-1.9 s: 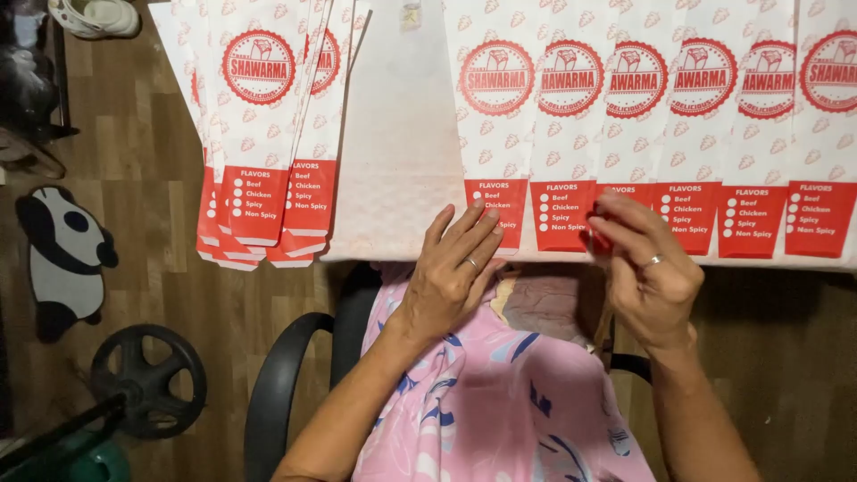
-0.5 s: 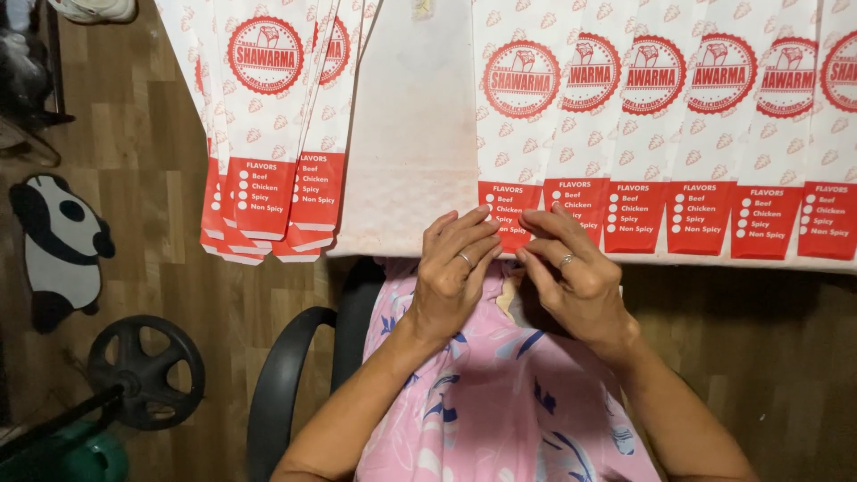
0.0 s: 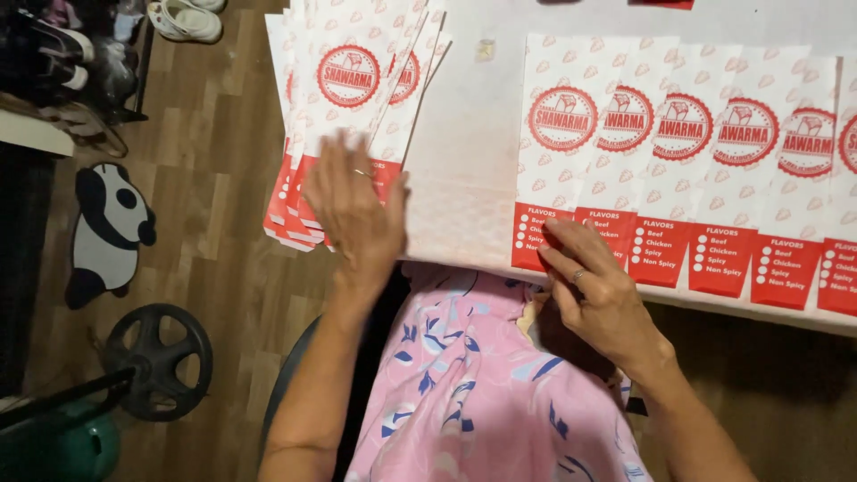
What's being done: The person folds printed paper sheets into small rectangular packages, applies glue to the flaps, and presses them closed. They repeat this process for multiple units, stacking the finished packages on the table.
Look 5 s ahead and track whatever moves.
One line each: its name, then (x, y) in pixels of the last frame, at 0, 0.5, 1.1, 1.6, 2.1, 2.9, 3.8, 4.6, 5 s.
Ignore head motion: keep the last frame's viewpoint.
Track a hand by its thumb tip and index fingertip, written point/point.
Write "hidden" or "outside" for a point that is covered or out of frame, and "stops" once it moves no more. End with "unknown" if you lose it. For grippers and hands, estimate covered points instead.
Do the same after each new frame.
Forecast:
red and white shawarma paper sleeve: (343, 110) (356, 104) (483, 152) (519, 141) stops
red and white shawarma paper sleeve: hidden hidden (356, 95) (356, 95) (356, 95) (356, 95) (356, 95) (370, 95) (448, 120)
left hand: (407, 167)/(365, 139) (331, 160)/(326, 161) (506, 224)/(493, 202) (525, 210)/(531, 168) (495, 266)/(489, 252) (482, 246)/(494, 236) (495, 253)/(503, 227) (329, 148)/(312, 154) (458, 215)/(444, 175)
right hand: (550, 265)/(536, 249) (538, 272)/(533, 242) (540, 273)/(541, 244) (544, 270)/(541, 238) (502, 267)/(507, 250) (511, 252)/(508, 250) (533, 268)/(533, 237) (547, 262)/(550, 242) (546, 263)/(548, 241)

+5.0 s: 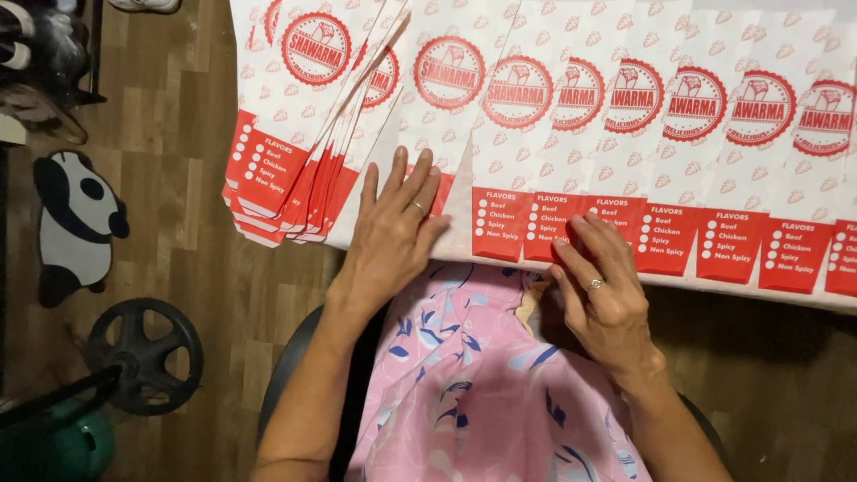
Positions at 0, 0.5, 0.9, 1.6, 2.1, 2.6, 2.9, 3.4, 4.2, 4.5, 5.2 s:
red and white shawarma paper sleeve: (441, 110) (459, 113) (459, 115) (456, 119) (456, 121) (465, 120) stops
red and white shawarma paper sleeve: (300, 90) (300, 90) (300, 90) (300, 90) (300, 90) (306, 90) (338, 120) (384, 117) (390, 115) stops
left hand: (455, 215)/(438, 171) (466, 209)/(467, 172) (441, 255)/(441, 231) (437, 243)/(436, 237) (397, 219)/(411, 216) (295, 153)/(293, 155) (362, 176)/(350, 185) (404, 217)/(404, 180) (378, 248)/(380, 237) (373, 248)/(377, 236) (373, 232)/(371, 232)
right hand: (552, 265)/(553, 242) (513, 259)/(513, 238) (446, 254)/(448, 235) (446, 244)/(454, 243) (457, 242)/(455, 241) (455, 249)/(455, 245) (454, 250)/(454, 249) (454, 251)/(450, 245) (382, 250)/(385, 240) (381, 250)/(388, 245) (392, 235)/(400, 242)

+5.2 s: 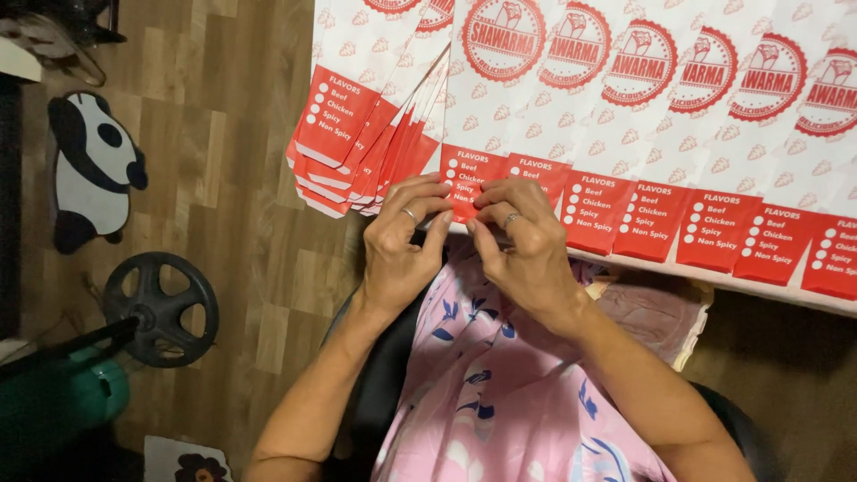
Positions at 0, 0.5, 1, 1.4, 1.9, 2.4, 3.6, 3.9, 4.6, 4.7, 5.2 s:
red and white shawarma paper sleeve: (491, 80) (493, 80) (493, 79) (509, 76) (524, 81) stops
left hand: (454, 209)/(452, 209) (453, 216)/(446, 221) (450, 209)/(446, 212) (464, 207)/(462, 201) (475, 202)/(489, 192) outside outside outside outside outside outside
right hand: (473, 214)/(481, 222) (472, 218)/(480, 222) (475, 216)/(483, 222) (491, 213)/(491, 213) (615, 206)/(617, 184) outside outside outside outside outside outside

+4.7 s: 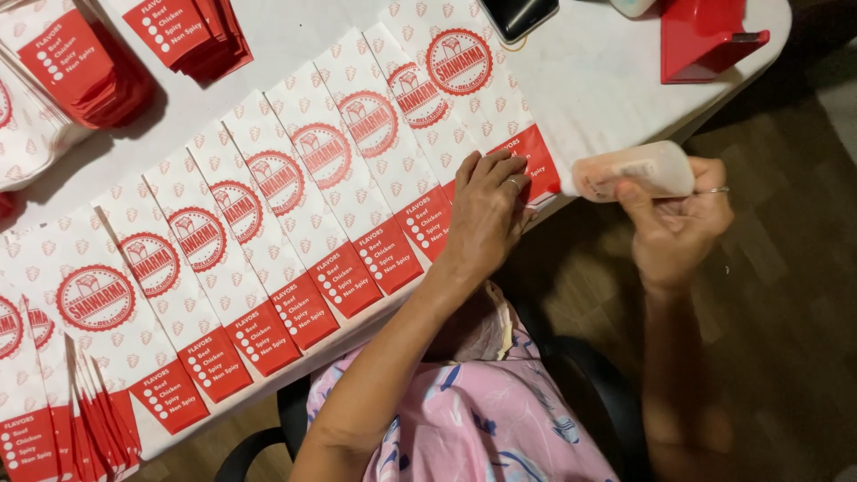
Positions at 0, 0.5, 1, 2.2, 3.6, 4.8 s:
glue bottle with red nozzle: (629, 173) (652, 172) (623, 176) (561, 207) (583, 209) (491, 243)
left hand: (530, 213)/(527, 183) (541, 195)/(527, 179) (516, 184)/(526, 176) (493, 240)/(482, 212) (476, 209)/(483, 206) (448, 276)/(435, 241)
right hand: (623, 178)/(668, 173) (652, 176)/(695, 177) (622, 180)/(662, 174) (558, 212)/(597, 197) (586, 209)/(622, 198) (498, 242)/(527, 222)

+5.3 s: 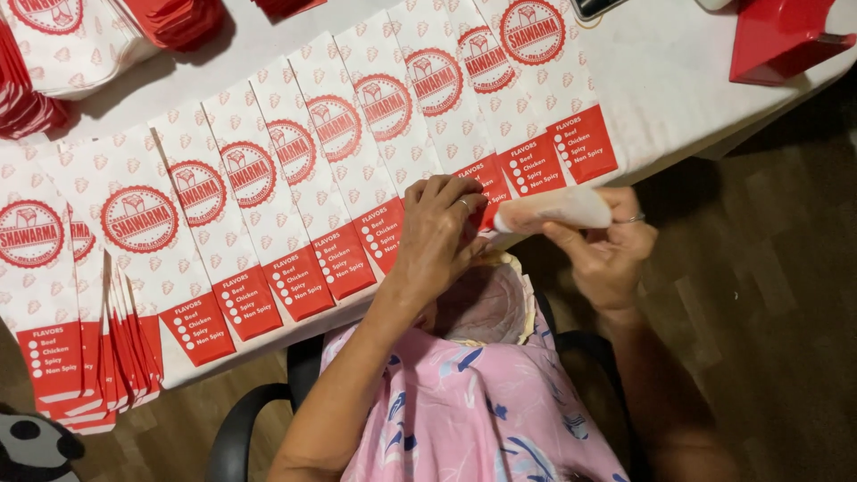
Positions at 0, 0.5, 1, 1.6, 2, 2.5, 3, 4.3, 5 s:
glue bottle with red nozzle: (550, 210) (588, 203) (573, 208) (548, 211) (595, 199) (505, 227) (503, 230) (520, 227) (500, 228)
left hand: (490, 246)/(484, 206) (495, 224)/(484, 205) (489, 220)/(484, 205) (473, 209)/(485, 207) (436, 207)/(437, 204) (438, 259)/(427, 229) (442, 265)/(426, 229) (419, 231)/(427, 230) (398, 260)/(388, 255)
right hand: (550, 219)/(580, 201) (585, 210)/(627, 194) (572, 215)/(608, 199) (547, 217)/(581, 202) (597, 207)/(641, 195) (512, 236)/(536, 213) (510, 240)/(539, 215) (525, 232)/(557, 211) (506, 235)/(538, 213)

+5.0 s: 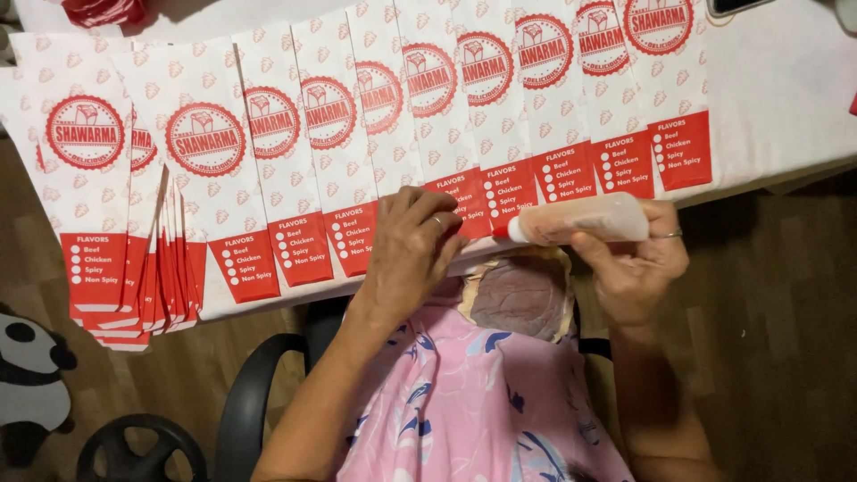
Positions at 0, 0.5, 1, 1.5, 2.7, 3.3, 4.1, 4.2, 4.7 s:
glue bottle with red nozzle: (578, 221) (533, 222) (544, 220) (528, 225) (512, 228) (466, 240) (523, 232) (507, 236) (512, 233)
left hand: (467, 234)/(457, 227) (466, 252)/(461, 220) (471, 248)/(458, 222) (451, 221)/(457, 225) (399, 244)/(390, 238) (403, 272)/(397, 241) (400, 249)/(390, 238) (398, 248)/(392, 239) (370, 249)/(389, 236)
right hand: (585, 229)/(625, 213) (539, 232)/(567, 210) (553, 229)/(584, 207) (533, 234)/(562, 212) (513, 237)/(550, 213) (476, 248)/(503, 225) (519, 240)/(557, 219) (502, 246)/(535, 224) (506, 242)/(543, 217)

